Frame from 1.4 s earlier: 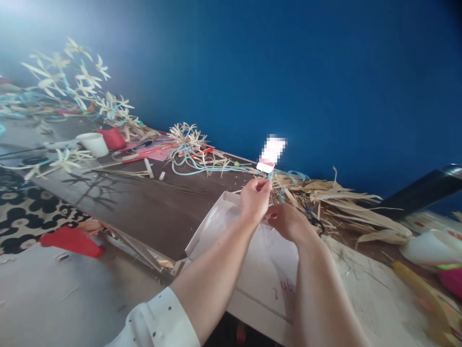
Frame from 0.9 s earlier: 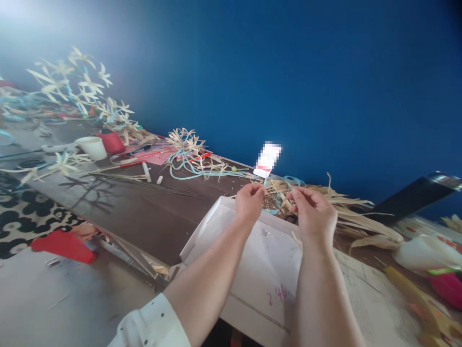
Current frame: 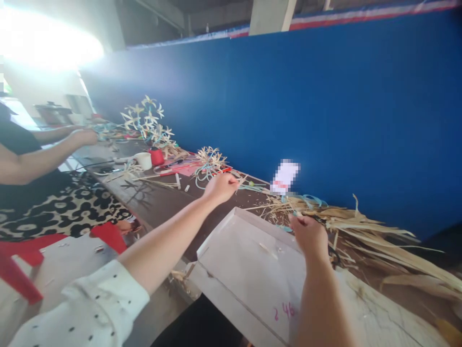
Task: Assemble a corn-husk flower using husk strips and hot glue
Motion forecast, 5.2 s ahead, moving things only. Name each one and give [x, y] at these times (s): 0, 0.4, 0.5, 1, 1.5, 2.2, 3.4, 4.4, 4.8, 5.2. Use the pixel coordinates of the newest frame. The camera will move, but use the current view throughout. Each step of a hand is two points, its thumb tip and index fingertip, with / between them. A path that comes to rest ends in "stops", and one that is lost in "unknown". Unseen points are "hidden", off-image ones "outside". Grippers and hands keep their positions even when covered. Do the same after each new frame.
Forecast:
thin pale stick: [241, 180] [217, 205] [216, 207] stops
small corn-husk piece: [297, 214] [299, 213] [298, 214] [338, 214] [304, 215] [302, 216] [298, 216] [288, 211] [294, 214] [293, 215]
left hand: [239, 186]/[238, 189] [213, 208]/[213, 210] [212, 209]/[212, 211] [242, 196]/[244, 200] [292, 209]/[293, 208] [293, 213]/[293, 220] [291, 209]/[289, 214] [282, 202]/[284, 208] [291, 211]/[292, 212] [293, 212]/[299, 218]
right hand: [290, 216]/[292, 224] [297, 213]/[298, 221] [299, 212]/[300, 220] [338, 213]/[339, 211] [335, 207]/[311, 203] [331, 205]/[307, 201] [337, 206]/[319, 200] [301, 202]/[300, 202] [299, 210]/[291, 217] [295, 214]/[297, 216]

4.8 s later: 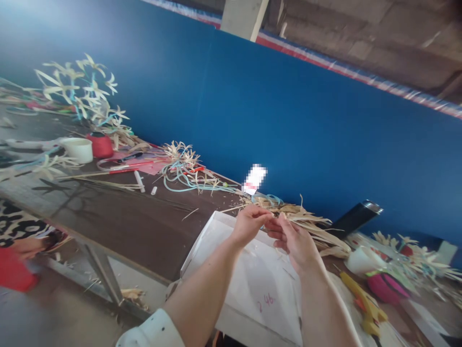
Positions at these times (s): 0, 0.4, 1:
right hand: [280, 214]/[271, 219] [275, 217]/[275, 218] [286, 218]/[285, 218]

